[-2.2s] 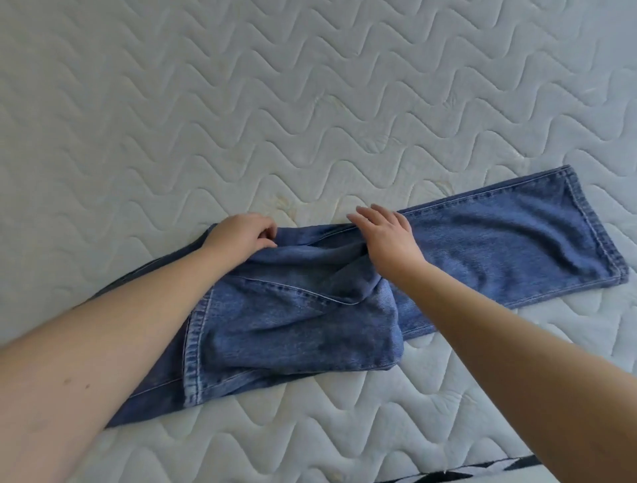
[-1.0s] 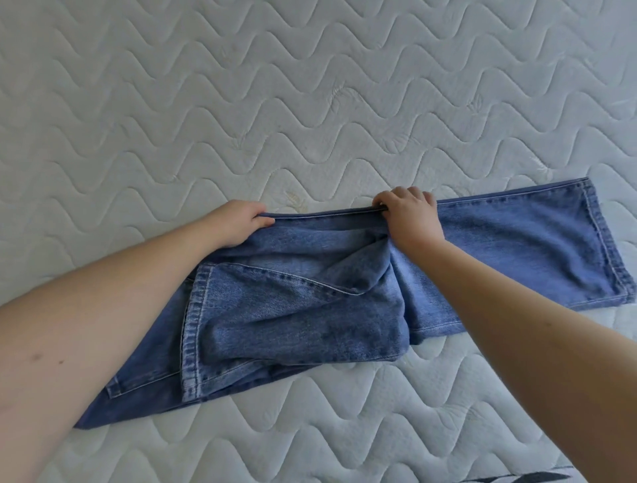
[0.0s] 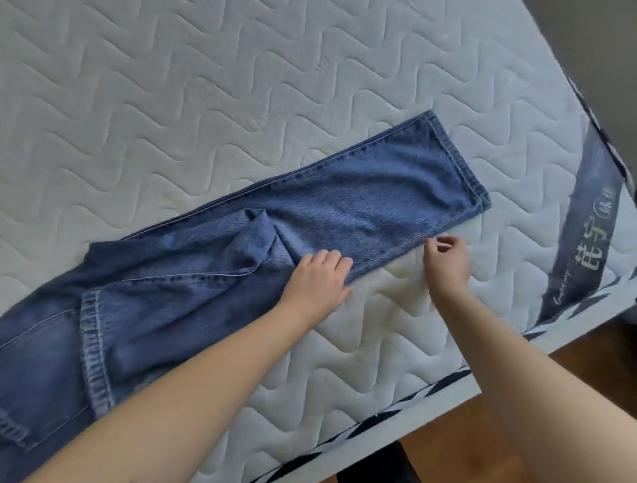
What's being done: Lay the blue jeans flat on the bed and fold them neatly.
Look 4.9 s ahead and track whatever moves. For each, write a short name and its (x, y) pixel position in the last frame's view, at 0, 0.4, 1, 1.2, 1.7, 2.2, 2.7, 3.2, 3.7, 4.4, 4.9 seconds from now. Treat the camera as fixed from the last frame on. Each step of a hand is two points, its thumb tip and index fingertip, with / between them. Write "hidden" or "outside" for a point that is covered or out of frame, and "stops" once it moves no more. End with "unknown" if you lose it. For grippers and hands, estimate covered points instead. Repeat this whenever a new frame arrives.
blue jeans: (219, 284) (243, 276) (249, 275) (251, 279) (243, 282) (217, 290) (175, 309) (158, 320) (204, 307) (332, 251) (336, 247)
left hand: (348, 288)/(342, 265) (343, 270)/(347, 265) (353, 292)/(357, 283) (355, 288)/(354, 281) (224, 300)/(222, 274) (137, 313)/(121, 300) (57, 327)/(45, 307) (62, 316)/(98, 290) (281, 266)/(300, 227) (451, 87)/(437, 98) (408, 146)/(394, 140)
right hand: (430, 239)/(436, 239) (459, 205)/(458, 206) (487, 190)/(496, 185) (484, 199)/(492, 190) (331, 273)/(344, 232) (201, 373)/(185, 328) (155, 393)/(134, 353) (155, 366)/(150, 357) (289, 327)/(284, 299) (512, 184)/(507, 176) (496, 185)/(512, 186)

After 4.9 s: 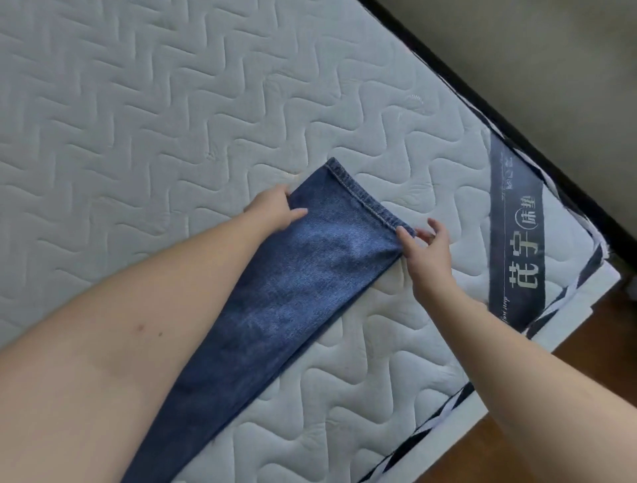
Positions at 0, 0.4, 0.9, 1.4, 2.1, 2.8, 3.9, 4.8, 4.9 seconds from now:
blue jeans: (254, 334) (231, 344) (189, 374) (138, 395) (154, 397) (119, 421) (164, 398) (195, 378) (206, 369)
left hand: (308, 210)/(294, 207) (267, 228)/(261, 222) (226, 279)/(211, 276) (217, 347)/(214, 327) (185, 468)/(161, 428) outside (3, 417)/(13, 414) (22, 477)/(24, 446) (41, 479)/(46, 443)
right hand: (399, 230)/(421, 222) (382, 251)/(387, 260) (312, 309)/(316, 326) (308, 337)/(310, 357) (272, 374)/(276, 403) (117, 448)/(123, 446) (33, 384)/(39, 373) (74, 433)/(51, 436) (105, 438)/(79, 435)

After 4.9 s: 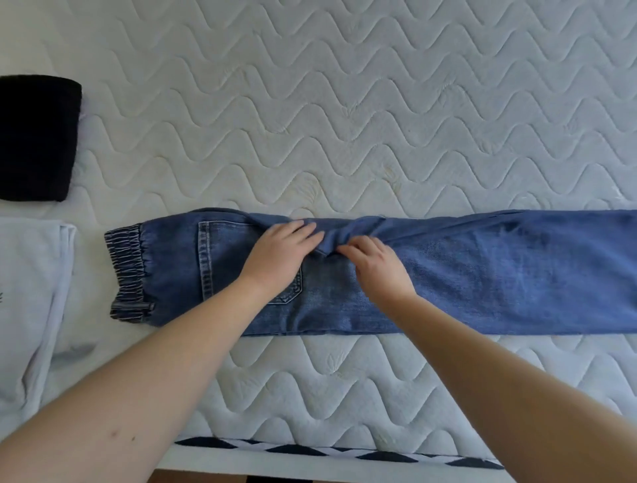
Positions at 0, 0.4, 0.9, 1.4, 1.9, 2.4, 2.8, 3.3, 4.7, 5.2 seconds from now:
blue jeans: (383, 274) (379, 273) (379, 273) (379, 273) (379, 273) (379, 273) (410, 276) (432, 271) (336, 272) (318, 271)
left hand: (298, 251)/(318, 230) (328, 272)/(332, 234) (329, 270)/(335, 232) (354, 266)/(348, 226) (395, 253)/(392, 215) (496, 251)/(497, 215) (557, 260)/(558, 222) (557, 261)/(560, 222) (306, 204)/(350, 239) (322, 256)/(303, 246)
right hand: (360, 264)/(342, 245) (365, 250)/(364, 221) (431, 252)/(458, 227) (431, 246)/(459, 218) (504, 247)/(525, 228) (580, 269)/(593, 249) (629, 269)/outside outside (341, 262)/(339, 227) (424, 228)/(414, 219)

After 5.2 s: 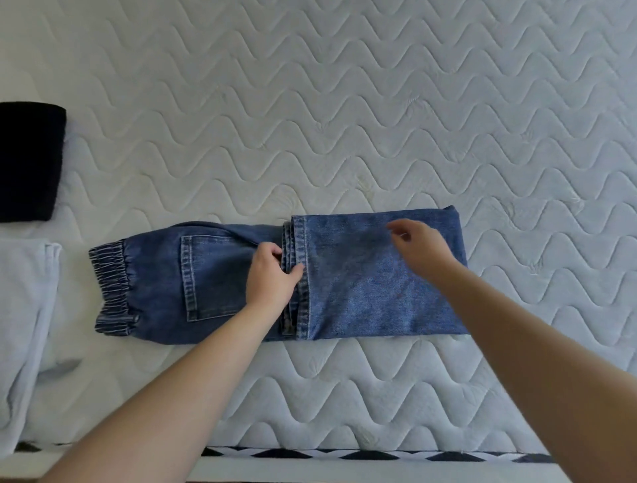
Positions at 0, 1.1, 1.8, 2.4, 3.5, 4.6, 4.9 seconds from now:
blue jeans: (304, 279) (300, 291) (280, 289) (258, 277) (235, 280) (278, 217) (281, 278)
left hand: (300, 264)/(281, 255) (452, 217)/(439, 225) (443, 200)/(434, 210) (223, 219)/(229, 231) (100, 278)/(110, 282) (114, 222)/(127, 201) (154, 315)/(165, 289)
right hand: (394, 234)/(385, 226) (450, 240)/(450, 245) (451, 247)/(440, 233) (220, 287)/(213, 234) (224, 259)/(260, 262) (342, 225)/(331, 224) (337, 321)/(330, 300)

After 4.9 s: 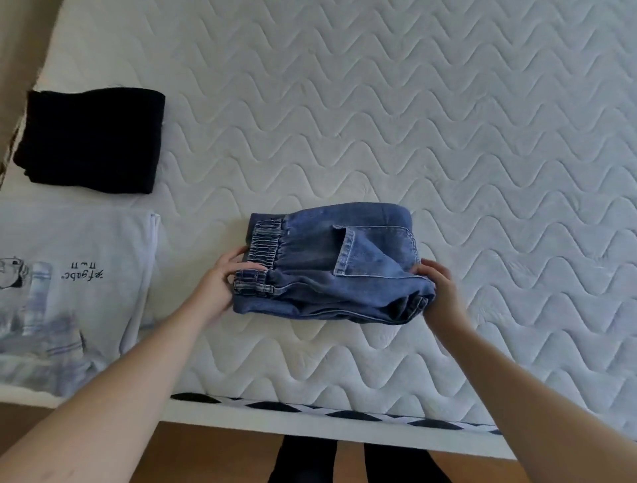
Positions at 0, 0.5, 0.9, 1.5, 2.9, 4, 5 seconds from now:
blue jeans: (333, 264) (332, 278) (333, 288) outside outside (209, 140) (211, 144)
left hand: (249, 281)/(257, 259) (280, 285)/(262, 278) (268, 295)/(264, 273) outside/(70, 431) outside (160, 134)/(157, 109) (94, 118)/(100, 112)
right hand: (411, 298)/(406, 277) (376, 286)/(406, 268) (395, 285)/(407, 271) (493, 471)/(516, 401) outside (266, 155)/(281, 147) (212, 109)/(211, 102)

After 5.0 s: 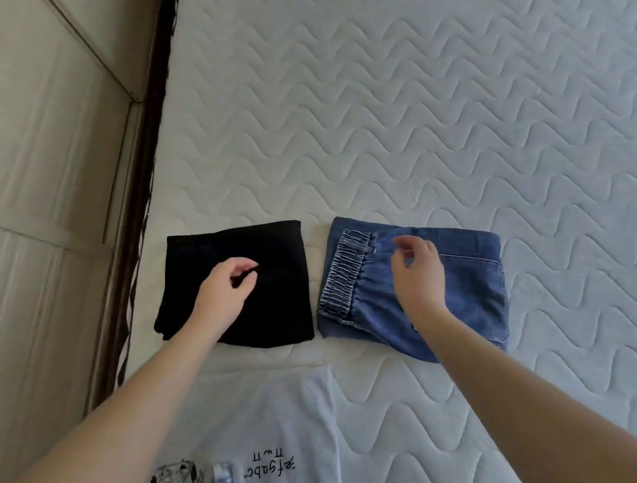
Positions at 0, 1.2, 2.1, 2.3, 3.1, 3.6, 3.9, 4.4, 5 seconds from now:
blue jeans: (413, 287) (413, 287) (413, 287) (426, 306) (382, 454) outside outside outside outside
folded black pants: (239, 284) (299, 269) (414, 281) (417, 281) (370, 378) outside outside outside (224, 456)
left hand: (254, 272)/(261, 264) (235, 260)/(235, 242) (375, 272)/(320, 268) (383, 274)/(353, 284) (287, 399)/(269, 355) outside outside outside outside/(125, 435)
right hand: (400, 249)/(393, 239) (364, 260)/(365, 252) (476, 294)/(506, 290) (473, 292)/(483, 294) (459, 374)/(467, 351) outside outside outside (297, 448)/(343, 411)

